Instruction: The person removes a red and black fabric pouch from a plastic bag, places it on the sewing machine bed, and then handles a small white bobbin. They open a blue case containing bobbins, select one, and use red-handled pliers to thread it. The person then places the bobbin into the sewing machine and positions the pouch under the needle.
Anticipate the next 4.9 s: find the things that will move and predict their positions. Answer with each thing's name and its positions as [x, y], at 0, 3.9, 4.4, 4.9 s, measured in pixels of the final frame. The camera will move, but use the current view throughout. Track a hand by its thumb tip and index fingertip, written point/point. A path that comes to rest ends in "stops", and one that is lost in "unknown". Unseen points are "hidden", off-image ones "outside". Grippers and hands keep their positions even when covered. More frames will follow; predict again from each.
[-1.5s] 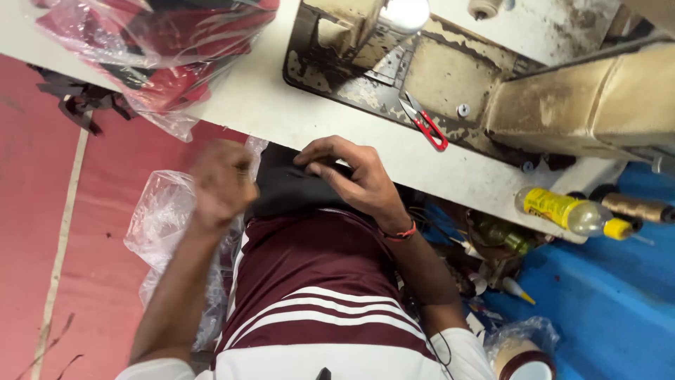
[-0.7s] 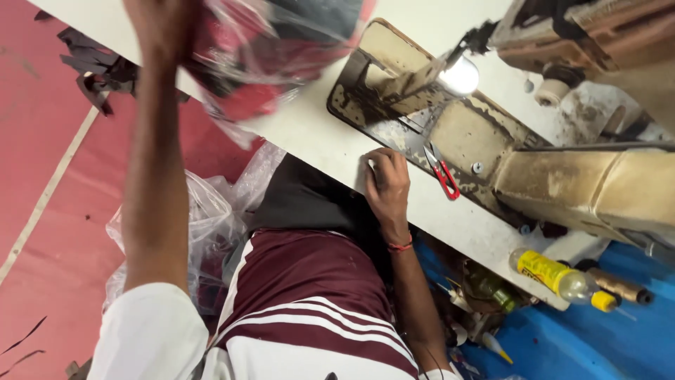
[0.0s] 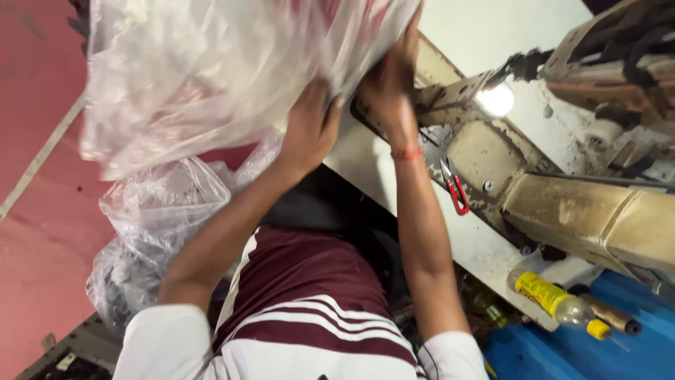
large clear plastic bag of fabric pieces: [227, 74] [292, 58] stops
red and black fabric pouch: hidden [382, 114] [410, 157] [426, 167]
right hand: [368, 61]/[388, 21] [375, 147]/[370, 138] [451, 191]/[472, 169] [450, 186]/[469, 165]

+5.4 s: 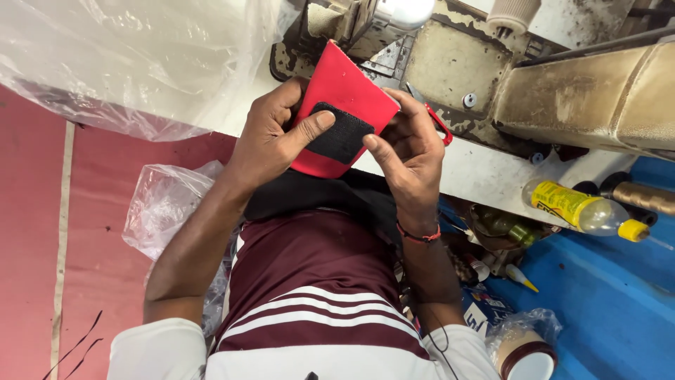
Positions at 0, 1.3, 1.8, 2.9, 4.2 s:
red and black fabric pouch: [340, 114] [344, 118] [342, 118] [331, 123] [290, 51]
shiny metal bobbin cover: [406, 11] [406, 11] [406, 11] [406, 11] outside
left hand: [330, 116]/[324, 108] [338, 120]/[340, 95] [336, 155]/[366, 138] [335, 105]/[335, 75] [380, 35]/outside
right hand: [364, 136]/[385, 91] [364, 136]/[382, 110] [380, 136]/[389, 112] [360, 131]/[357, 119] [403, 28]/outside

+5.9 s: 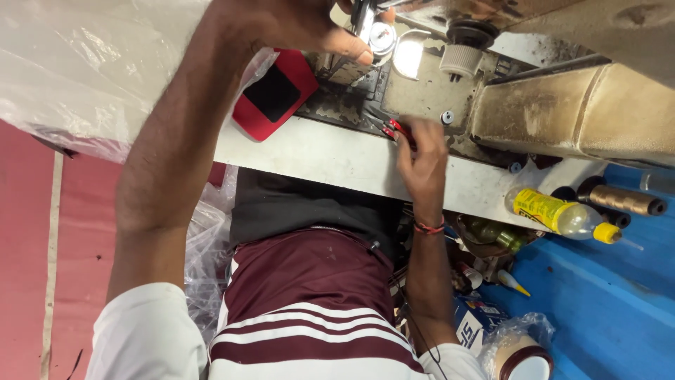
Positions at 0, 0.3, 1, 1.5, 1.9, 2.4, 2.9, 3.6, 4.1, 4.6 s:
small metal bobbin with red thread: [382, 37] [382, 37] hidden hidden [544, 51] [348, 158] [346, 158] [354, 160] [348, 169] [338, 152]
left hand: [368, 63]/[383, 11] [362, 59]/[372, 19] [355, 57]/[344, 19] [351, 52]/outside [301, 103]/[298, 88] [347, 171]/[343, 150] [347, 172]/[342, 156] [345, 169]/[342, 154] [341, 178]/[345, 169] [337, 164]/[334, 152]
right hand: [400, 133]/[402, 117] [394, 52]/[407, 30] [372, 54]/[381, 13] [423, 30]/[478, 25] [555, 99]/[532, 89] [366, 162]/[364, 155] [406, 194]/[403, 201] [350, 170]/[360, 145] [372, 161]/[369, 158] [350, 184]/[348, 175]

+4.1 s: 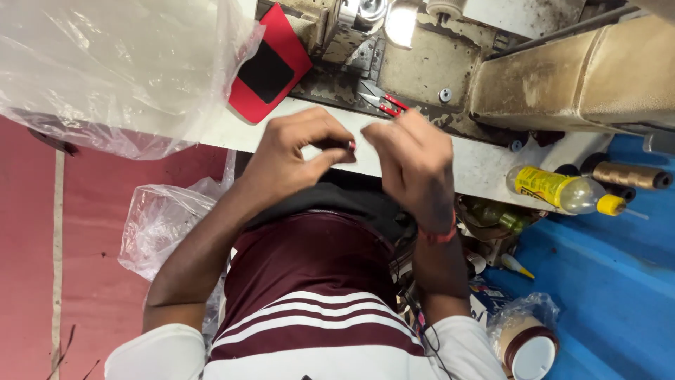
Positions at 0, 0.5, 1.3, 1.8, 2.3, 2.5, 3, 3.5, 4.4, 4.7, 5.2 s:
small metal bobbin with red thread: [350, 147] [340, 130] [347, 147] [354, 149] [354, 150] hidden hidden hidden hidden hidden hidden
left hand: [343, 154]/[347, 143] [340, 140]/[337, 128] [341, 142]/[348, 136] [349, 150]/[355, 141] [349, 159]/[352, 144] [346, 174]/[354, 161] [346, 181]/[352, 166] [353, 167]/[357, 152] [359, 136]/[360, 129] [360, 125]/[355, 116] [368, 103]/[360, 101]
right hand: [374, 135]/[371, 130] [352, 157]/[351, 147] [394, 129]/[400, 123] [362, 154]/[363, 137] [361, 158]/[355, 142] [362, 170]/[356, 157] [358, 177]/[362, 159] [362, 164]/[366, 158] [372, 130]/[374, 134] [368, 129]/[370, 133] [371, 119]/[364, 117]

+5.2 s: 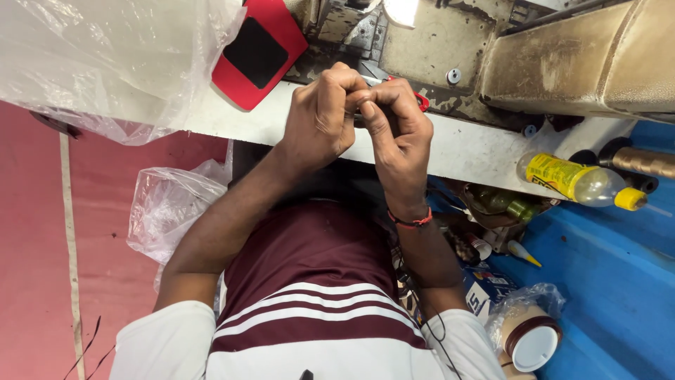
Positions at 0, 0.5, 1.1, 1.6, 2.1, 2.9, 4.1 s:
small metal bobbin with red thread: hidden hidden [362, 103] [363, 109] [355, 115] hidden [437, 67]
left hand: [362, 86]/[352, 84] [377, 89]/[361, 86] [367, 113]/[368, 92] [365, 117]/[366, 102] [365, 125]/[369, 106] [362, 143]/[367, 133] [364, 112]/[379, 92]
right hand: [366, 104]/[358, 101] [365, 104]/[366, 98] [405, 102]/[406, 98] [375, 114]/[380, 95] [388, 116]/[389, 104] [374, 153]/[381, 160] [489, 159]/[488, 161]

